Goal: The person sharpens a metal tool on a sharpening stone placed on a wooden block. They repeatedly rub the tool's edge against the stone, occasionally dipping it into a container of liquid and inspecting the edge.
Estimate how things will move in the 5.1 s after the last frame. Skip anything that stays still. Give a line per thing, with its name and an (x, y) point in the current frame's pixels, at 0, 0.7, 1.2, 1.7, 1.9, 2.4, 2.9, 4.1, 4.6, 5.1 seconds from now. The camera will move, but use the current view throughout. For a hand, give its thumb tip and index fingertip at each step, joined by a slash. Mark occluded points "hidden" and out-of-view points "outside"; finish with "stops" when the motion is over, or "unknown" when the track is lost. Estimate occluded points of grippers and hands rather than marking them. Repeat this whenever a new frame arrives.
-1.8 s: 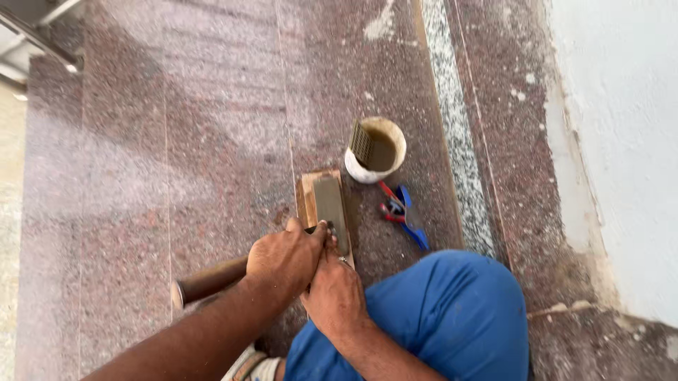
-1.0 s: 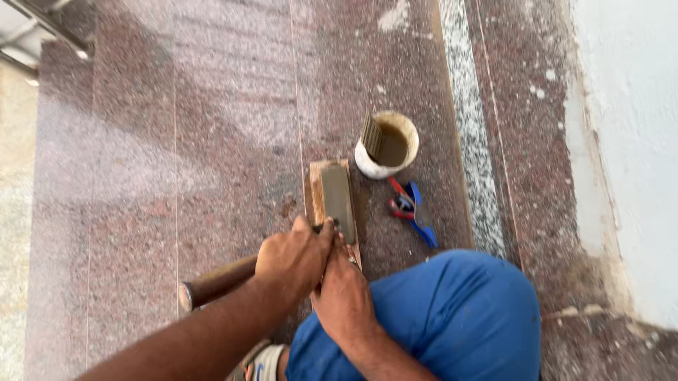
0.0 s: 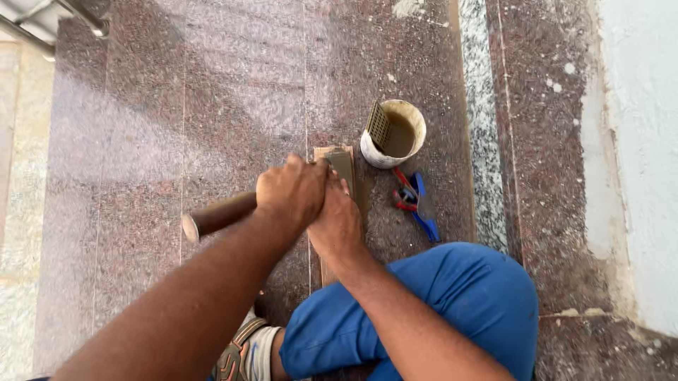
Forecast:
wooden-handled metal chisel: (244, 205) (240, 277) (239, 237) (245, 208) (244, 268) (241, 254) (243, 231) (232, 263) (240, 213) (249, 187)
left hand: (316, 183)/(310, 176) (313, 228)/(316, 204) (315, 203)/(316, 183) (319, 183)/(323, 166) (317, 240)/(327, 212) (317, 236)/(332, 208) (316, 219)/(322, 193) (313, 228)/(317, 206) (320, 207)/(317, 196) (323, 198)/(322, 181)
right hand: (300, 204)/(320, 172) (301, 245)/(322, 204) (300, 225)/(323, 183) (301, 204)/(321, 171) (303, 253)/(327, 212) (309, 258)/(333, 214) (303, 236)/(324, 196) (304, 258)/(330, 215) (306, 223)/(329, 185) (306, 214)/(328, 178)

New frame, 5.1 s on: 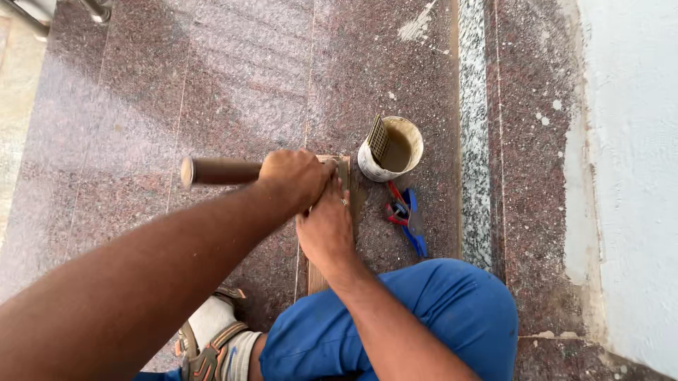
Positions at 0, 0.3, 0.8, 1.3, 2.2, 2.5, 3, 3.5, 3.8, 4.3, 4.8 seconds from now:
wooden-handled metal chisel: (248, 173) (232, 213) (252, 194) (240, 182) (317, 226) (320, 220) (320, 123) (327, 100) (311, 161) (282, 227) (287, 230)
left hand: (318, 190)/(319, 174) (307, 219)/(314, 194) (319, 201)/(318, 189) (320, 188)/(320, 159) (329, 245)/(306, 206) (328, 239)/(308, 200) (388, 142)/(388, 126) (376, 141)/(376, 132) (290, 179)/(279, 174) (272, 247)/(260, 233) (280, 248)/(270, 235)
right hand: (300, 205)/(325, 173) (295, 227)/(323, 190) (306, 220)/(328, 185) (315, 196)/(320, 170) (335, 220)/(372, 155) (331, 225)/(373, 161) (414, 152)/(417, 170) (447, 146)/(441, 155) (446, 128)/(438, 125) (398, 136)/(397, 132) (351, 162)/(355, 165)

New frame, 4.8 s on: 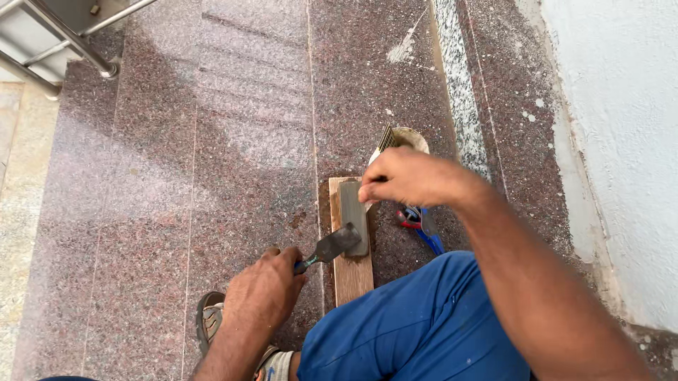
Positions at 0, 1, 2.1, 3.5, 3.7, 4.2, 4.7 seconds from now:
wooden-handled metal chisel: (309, 262) (303, 242) (305, 231) (303, 253) (296, 219) (297, 215) (296, 244)
left hand: (305, 280)/(293, 269) (297, 248)/(295, 238) (308, 241)/(290, 235) (304, 252)/(294, 255) (286, 229)/(275, 232) (296, 226)/(278, 230) (291, 241)/(280, 245)
right hand: (364, 196)/(366, 198) (299, 238)/(308, 234) (295, 230)/(306, 223) (297, 247)/(313, 249) (286, 213)/(302, 218) (291, 216)/(302, 216) (290, 230)/(303, 234)

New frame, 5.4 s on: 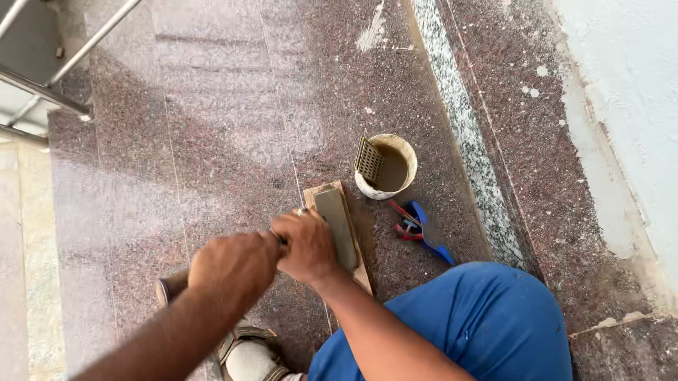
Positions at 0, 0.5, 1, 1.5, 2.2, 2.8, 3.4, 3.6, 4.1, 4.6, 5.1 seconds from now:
wooden-handled metal chisel: (279, 242) (281, 260) (283, 294) (270, 250) (280, 308) (256, 224) (260, 289) (262, 243) (261, 230) (267, 268) (276, 294)
left hand: (269, 257)/(254, 259) (267, 270)/(260, 270) (271, 286)/(257, 291) (254, 260)/(260, 258) (266, 298)/(253, 306) (234, 252)/(226, 253) (252, 291)/(237, 294) (247, 268)/(235, 269) (241, 253)/(232, 243) (255, 279)/(242, 284) (273, 292)/(255, 294)
right hand: (264, 236)/(285, 239) (263, 252)/(287, 257) (267, 278)/(286, 275) (250, 252)/(273, 250) (262, 291)/(277, 285) (248, 232)/(269, 231) (248, 278)/(265, 270) (243, 251)/(268, 248) (242, 229)/(265, 234) (254, 264)/(269, 260) (257, 278)/(280, 278)

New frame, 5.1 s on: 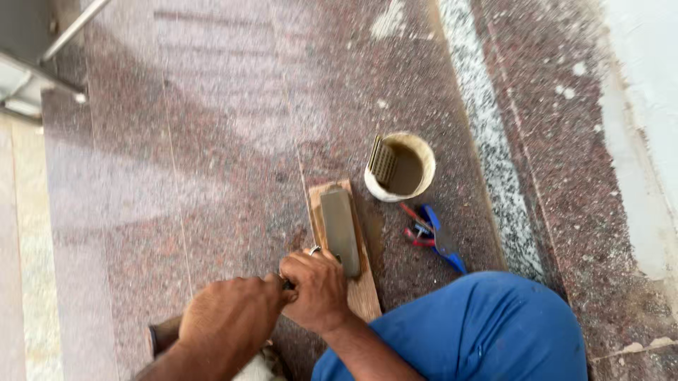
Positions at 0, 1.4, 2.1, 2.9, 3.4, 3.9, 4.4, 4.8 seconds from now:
wooden-handled metal chisel: (284, 286) (274, 199) (280, 259) (268, 207) (247, 291) (250, 293) stops
left hand: (281, 284)/(263, 284) (263, 228)/(254, 227) (270, 269)/(257, 274) (269, 223)/(244, 235) (259, 302)/(223, 310) (269, 300)/(228, 310) (266, 305)/(233, 319) (268, 305)/(232, 316)
right hand: (265, 268)/(289, 268) (257, 216)/(280, 218) (269, 246)/(290, 256) (277, 229)/(269, 194) (333, 227)/(334, 223) (355, 221)/(344, 223) (357, 216)/(343, 220) (361, 237)/(341, 218)

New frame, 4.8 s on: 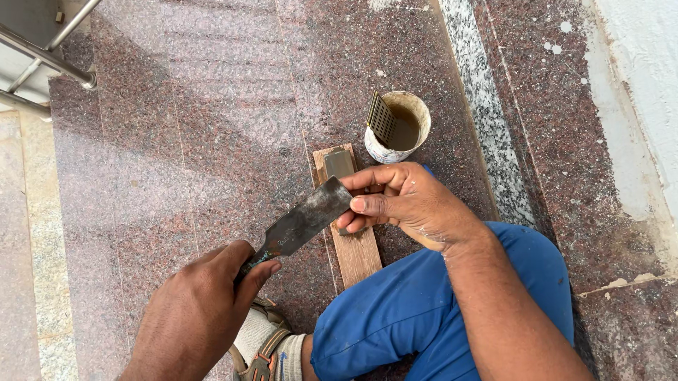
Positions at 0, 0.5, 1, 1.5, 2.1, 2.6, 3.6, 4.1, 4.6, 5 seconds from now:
wooden-handled metal chisel: (260, 256) (265, 257) (282, 256) (278, 249) (303, 258) (295, 268) (303, 241) (272, 240) (246, 265) (246, 263)
left hand: (275, 265)/(242, 278) (276, 266)/(255, 250) (293, 273)/(282, 206) (295, 263)/(275, 202) (294, 247)/(309, 267) (283, 249)/(316, 278) (306, 242)/(298, 251) (323, 229)/(301, 218) (314, 261)/(312, 195) (316, 236)/(332, 190)
right hand: (360, 200)/(342, 187) (356, 200)/(345, 184) (342, 203)/(328, 179) (337, 202)/(332, 188) (343, 194)/(332, 216) (367, 215)/(328, 209) (415, 125)/(407, 125) (362, 185)/(354, 181) (314, 268)/(326, 195) (305, 268)/(339, 200)

